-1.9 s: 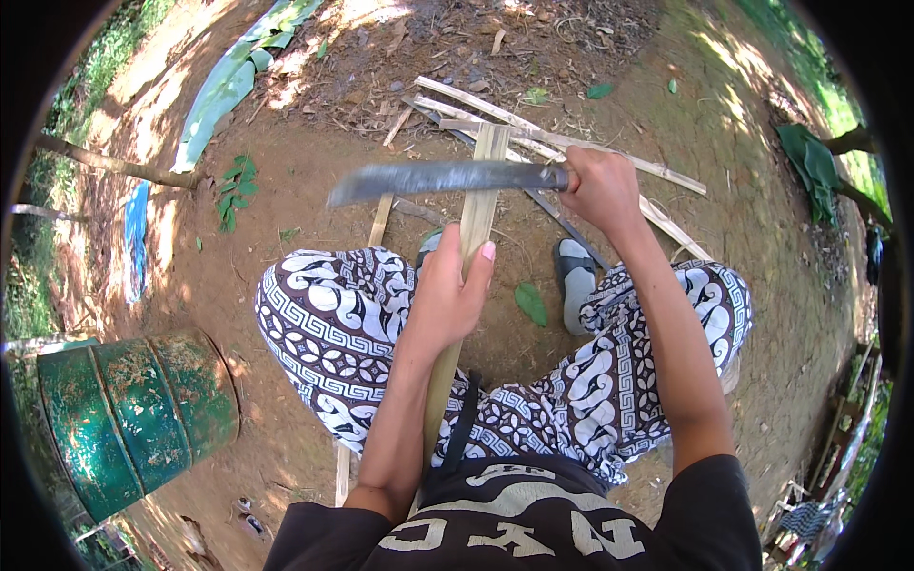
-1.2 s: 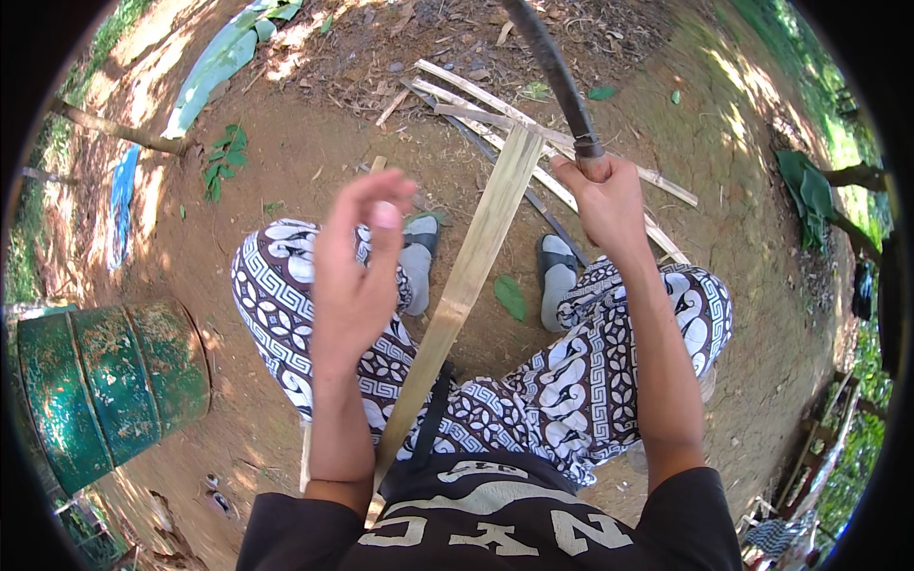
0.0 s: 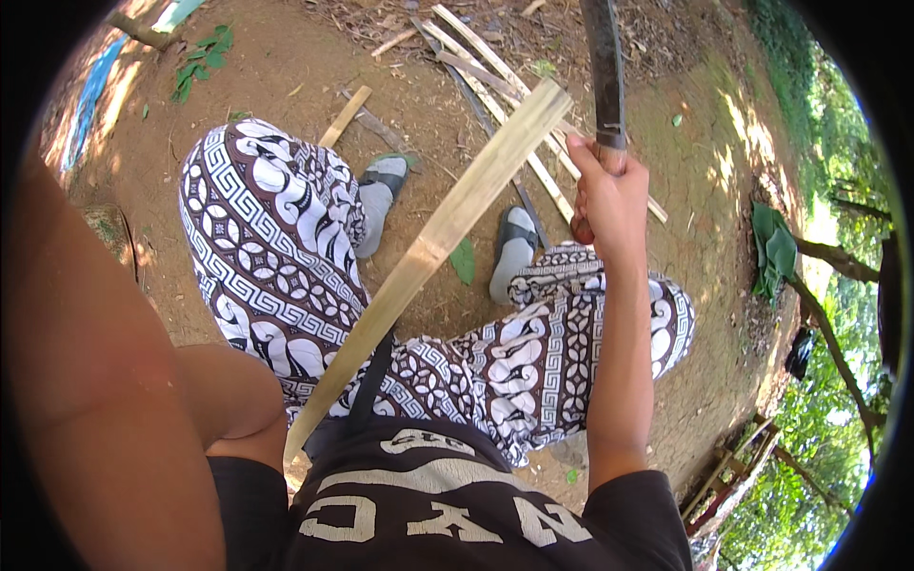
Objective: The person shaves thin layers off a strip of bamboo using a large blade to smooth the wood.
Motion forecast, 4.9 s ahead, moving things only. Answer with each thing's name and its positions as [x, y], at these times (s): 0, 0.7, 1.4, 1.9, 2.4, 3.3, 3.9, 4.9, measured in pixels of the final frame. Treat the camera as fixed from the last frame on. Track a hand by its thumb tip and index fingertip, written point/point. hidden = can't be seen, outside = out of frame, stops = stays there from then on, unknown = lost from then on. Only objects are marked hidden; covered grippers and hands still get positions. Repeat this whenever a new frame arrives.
machete with wooden handle: [607, 79] [589, 64] [540, 77] [558, 80] [549, 68] [499, 81] [537, 69] [602, 76]
wide bamboo strip: [428, 254] [427, 250] [425, 261] [433, 260] [434, 257] [438, 242] [411, 247] [403, 245]
right hand: [573, 134]/[576, 151] [572, 134]/[599, 183] [560, 150]/[576, 171] [561, 147]/[580, 174] [562, 148]/[579, 171] [547, 159]/[562, 175] [578, 135]/[583, 142] [619, 127]/[620, 142]

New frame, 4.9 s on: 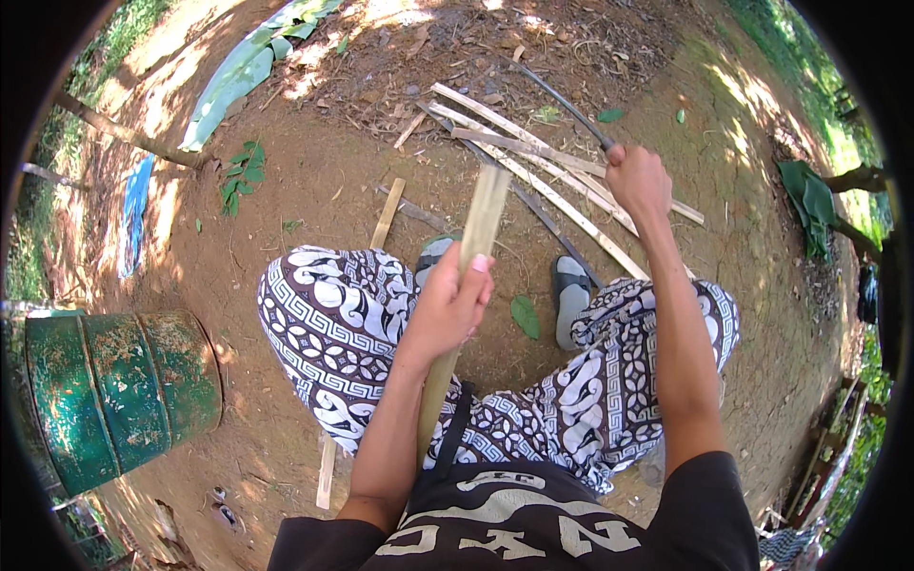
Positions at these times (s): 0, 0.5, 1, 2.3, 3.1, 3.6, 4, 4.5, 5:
machete with wooden handle: [583, 120] [463, 232] [457, 226] [475, 211] [448, 190] [465, 184] [563, 103] [542, 97] [533, 101]
wide bamboo strip: [454, 321] [458, 315] [455, 317] [455, 316] [448, 317] [450, 326] [442, 315] [487, 337] [485, 334]
left hand: [491, 262]/[500, 268] [486, 253]/[499, 259] [484, 255]/[493, 260] [488, 252]/[493, 255] [478, 257]/[477, 263] [480, 265]/[473, 279] [465, 251]/[482, 264] [424, 308]/[442, 199] [407, 298]/[408, 298]
right hand: [612, 161]/[619, 174] [551, 241]/[559, 236] [548, 238]/[554, 231] [554, 215]/[563, 209] [544, 207]/[552, 207] [556, 190]/[563, 190] [606, 178]/[611, 190] [578, 198]/[602, 214] [580, 202]/[602, 217]

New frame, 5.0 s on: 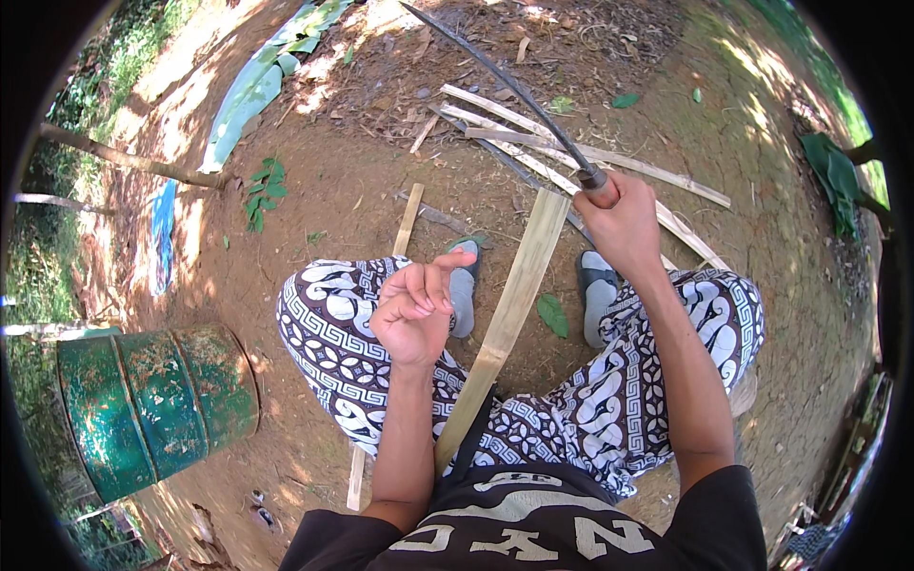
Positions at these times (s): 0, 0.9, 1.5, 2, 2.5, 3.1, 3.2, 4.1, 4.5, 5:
machete with wooden handle: [528, 97] [571, 94] [582, 89] [582, 87] [586, 87] [467, 221] [466, 225] [480, 170] [456, 243] [532, 111]
wide bamboo strip: [500, 340] [504, 340] [506, 341] [504, 342] [503, 342] [457, 330] stops
left hand: [416, 310]/[418, 309] [420, 314]/[421, 314] [423, 314]/[425, 311] [425, 314]/[427, 309] [481, 271]/[498, 253] [474, 269]/[492, 277] stops
right hand: [589, 197]/[613, 212] [568, 193]/[589, 213] [574, 194]/[587, 207] [569, 180]/[574, 204] [571, 178]/[590, 205] [564, 240]/[575, 235] [563, 242]/[572, 236] [571, 216]/[583, 221] [544, 233]/[555, 227] [582, 193]/[596, 200]

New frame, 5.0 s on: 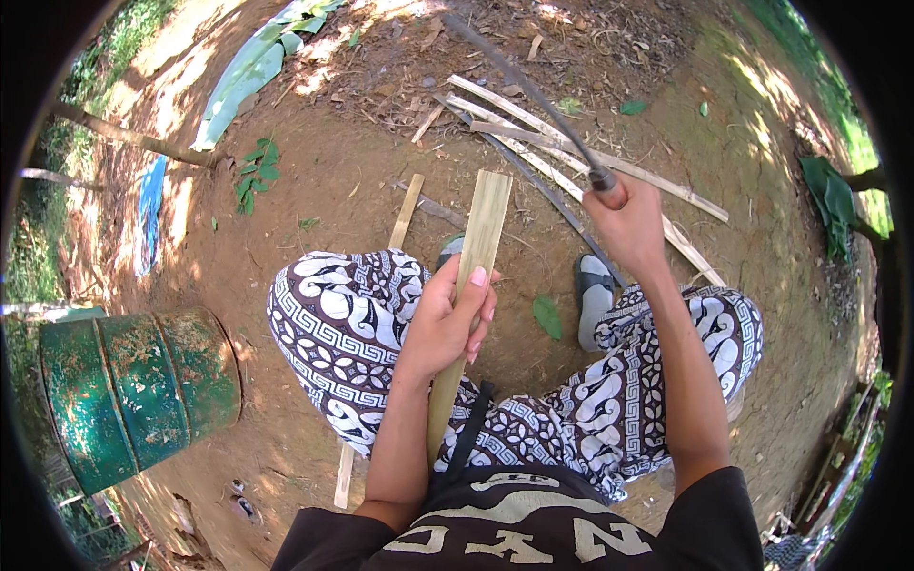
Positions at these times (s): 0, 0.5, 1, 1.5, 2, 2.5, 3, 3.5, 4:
machete with wooden handle: [550, 111] [468, 245] [587, 106] [449, 252] [473, 198] [532, 138] [448, 266] [440, 298] [460, 269]
wide bamboo strip: [457, 328] [460, 331] [458, 329] [462, 332] [456, 335] [464, 336] [464, 342] stops
left hand: [483, 271]/[495, 278] [484, 275]/[496, 284] [478, 265]/[494, 276] [444, 260]/[497, 277] [483, 273]/[496, 264] [501, 285]/[505, 282] [469, 265]/[503, 273] [473, 275]/[512, 280] [485, 265]/[509, 288]
right hand: [594, 199]/[606, 207] [558, 242]/[570, 239] [613, 191]/[621, 204] [544, 272]/[552, 267] [559, 232]/[567, 230] [593, 186]/[600, 192] [553, 267]/[559, 263] [536, 279]/[546, 270] [559, 243]/[568, 241]

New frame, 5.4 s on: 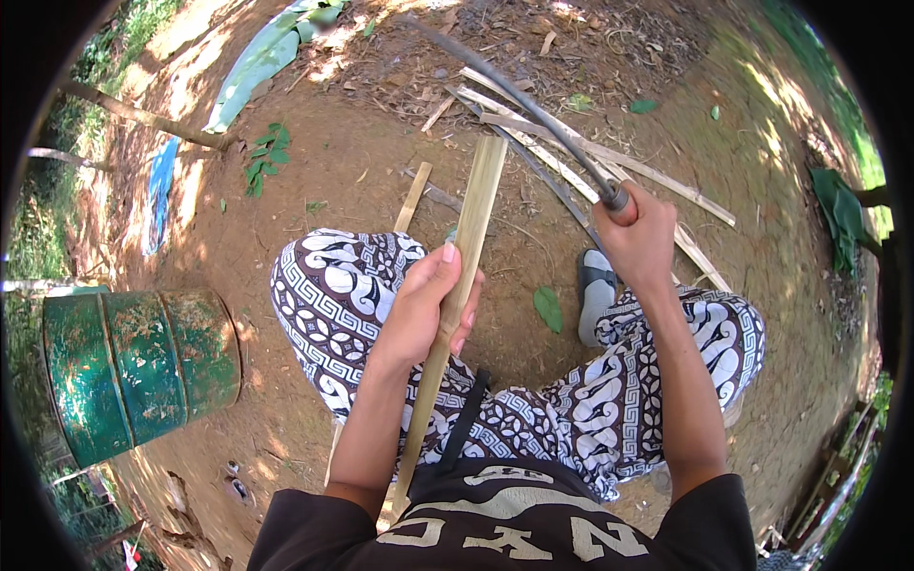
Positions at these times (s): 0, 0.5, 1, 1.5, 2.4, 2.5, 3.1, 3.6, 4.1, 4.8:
machete with wooden handle: [540, 114] [444, 269] [562, 109] [439, 282] [490, 181] [585, 85] [505, 153] [443, 277] [514, 158] [594, 112]
wide bamboo strip: [451, 314] [470, 315] [463, 313] [459, 317] [463, 325] [462, 334] [451, 325] [465, 325] [467, 326] [477, 339]
left hand: [447, 243]/[481, 275] [473, 243]/[499, 266] [464, 245]/[487, 277] [461, 240]/[486, 275] [476, 242]/[486, 281] [478, 267]/[477, 302] [472, 296]/[501, 253] [479, 304]/[502, 285] [484, 304]/[513, 277] [504, 312]/[496, 297]
right hand: [604, 205]/[620, 215] [541, 263]/[557, 253] [629, 176]/[637, 183] [538, 267]/[542, 260] [598, 184]/[606, 187] [650, 147]/[657, 158] [584, 221]/[600, 228] [533, 269]/[551, 256] [612, 181]/[627, 191] [626, 185]/[641, 202]

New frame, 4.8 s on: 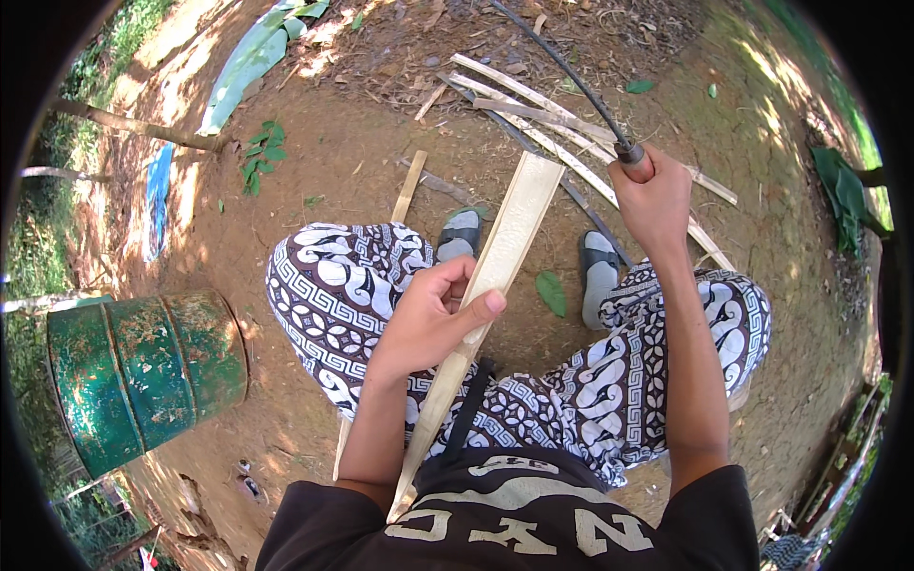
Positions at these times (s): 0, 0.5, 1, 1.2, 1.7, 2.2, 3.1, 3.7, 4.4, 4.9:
machete with wooden handle: [586, 90] [526, 101] [456, 207] [460, 215] [482, 207] [698, 67] [439, 249] [620, 80] [739, 289] [710, 243]
wide bamboo strip: [474, 325] [461, 285] [489, 277] [485, 275] [484, 280] [465, 284] [468, 290] [486, 273] [669, 340] [674, 331]
left hand: [501, 297]/[492, 282] [495, 191]/[502, 213] [519, 226]/[527, 234] [515, 233]/[520, 242] [517, 233]/[518, 224] [494, 235]/[496, 226] [504, 285]/[504, 235] [521, 287]/[506, 254] [706, 344]/[703, 320] [714, 333]/[705, 301]
right hand: [622, 163]/[639, 180] [592, 184]/[611, 196] [565, 215]/[577, 212] [565, 216]/[576, 212] [580, 188]/[589, 191] [715, 125]/[715, 144] [533, 213]/[550, 205] [648, 144]/[657, 161] [713, 377]/[713, 387] [715, 346]/[722, 350]

